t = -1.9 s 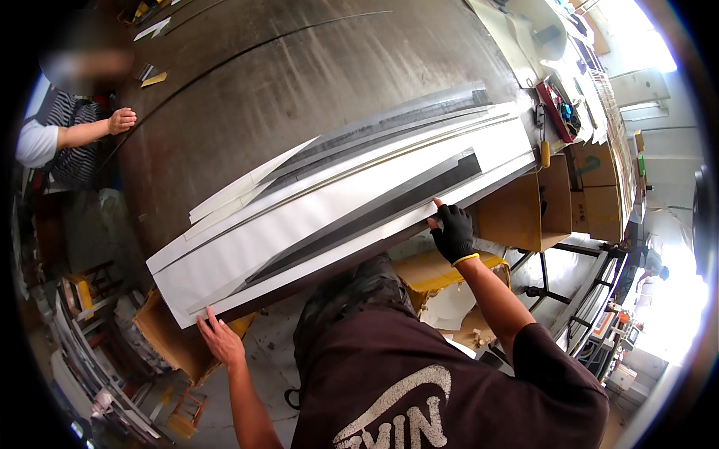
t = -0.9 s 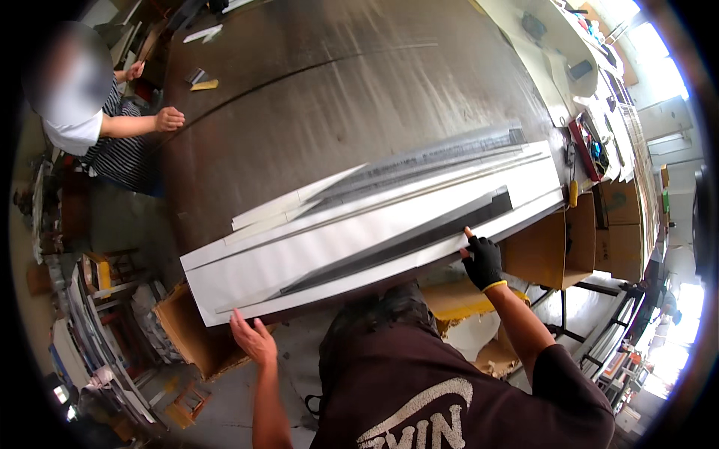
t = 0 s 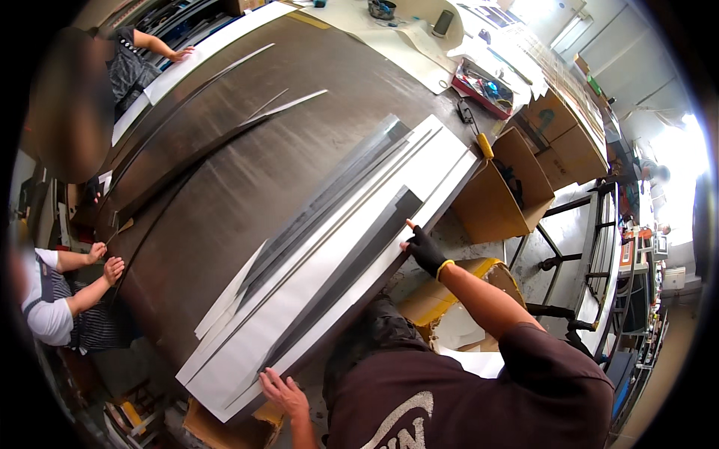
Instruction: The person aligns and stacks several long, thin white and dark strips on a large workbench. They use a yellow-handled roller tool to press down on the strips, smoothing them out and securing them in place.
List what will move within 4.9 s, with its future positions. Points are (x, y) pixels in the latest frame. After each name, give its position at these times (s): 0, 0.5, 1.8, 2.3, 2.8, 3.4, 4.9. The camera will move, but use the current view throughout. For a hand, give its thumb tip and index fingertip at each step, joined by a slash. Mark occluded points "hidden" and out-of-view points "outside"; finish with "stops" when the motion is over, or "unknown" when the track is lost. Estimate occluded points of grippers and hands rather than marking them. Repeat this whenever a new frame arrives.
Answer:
yellow-handled roller tool: (475, 129) (473, 127) (318, 357) (442, 219) (313, 352) (216, 446) (480, 126)
long tapered black strip with thin rod: (353, 266) (353, 266) (353, 266) (353, 266) (353, 266) (353, 266) (333, 289)
left hand: (287, 378)/(266, 368) (282, 388)/(262, 377) (289, 370)/(266, 361) (288, 377)/(266, 367) (271, 382)/(253, 372) (265, 438)/(259, 434) (291, 354)/(273, 366)
right hand: (404, 242)/(411, 218) (473, 151)/(488, 141) (342, 361)/(350, 349) (444, 230)/(450, 243) (340, 357)/(352, 351) (243, 435)/(241, 424) (455, 169)/(452, 156)

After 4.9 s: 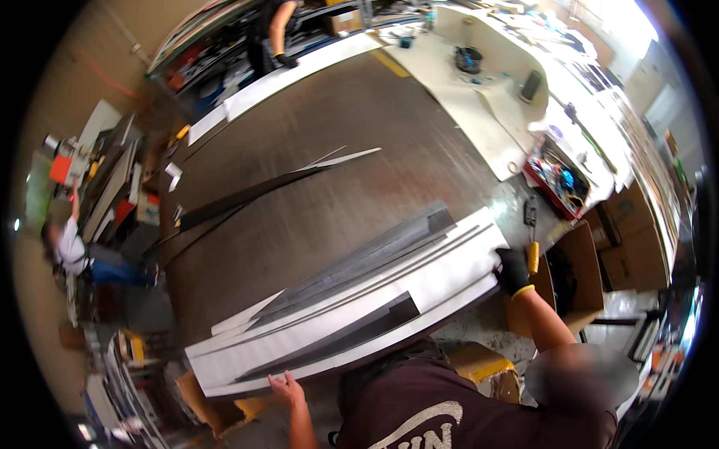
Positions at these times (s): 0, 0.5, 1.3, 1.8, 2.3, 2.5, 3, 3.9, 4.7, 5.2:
long tapered black strip with thin rod: (339, 340) (338, 337) (283, 263) (275, 269) (265, 269) stops
left hand: (285, 374)/(267, 376) (291, 362)/(299, 365) (301, 353)/(299, 349) (320, 359)/(316, 354) (326, 322)/(331, 319) (312, 327)/(319, 327) (309, 335)/(317, 320) (314, 336)/(320, 325) (346, 328)/(338, 314) (360, 327)/(348, 312)
right hand: (496, 267)/(498, 253) (466, 278)/(468, 272) (397, 198)/(398, 194) (379, 209)/(379, 205) (341, 308)/(327, 312) (336, 319)/(319, 318) (338, 316)/(329, 324) (350, 316)/(327, 321) (339, 338)/(317, 310) (341, 323)/(322, 305)

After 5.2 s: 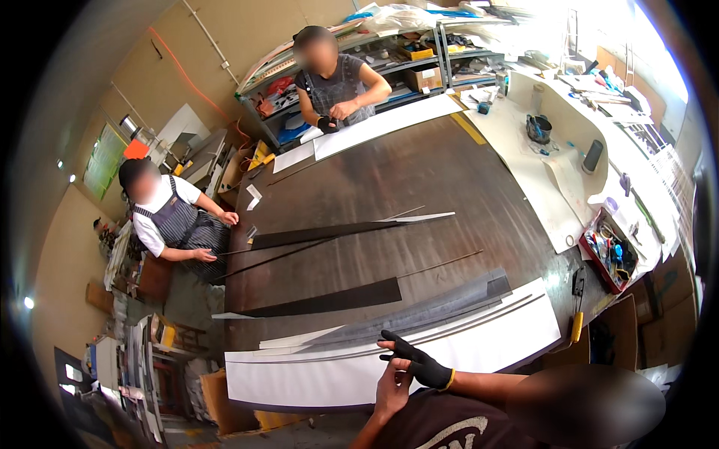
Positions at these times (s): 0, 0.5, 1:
left hand: (407, 370)/(399, 355) (368, 362)/(371, 366) (329, 367)/(337, 370)
right hand: (393, 361)/(380, 343) (391, 364)/(372, 360) (396, 374)/(379, 375)

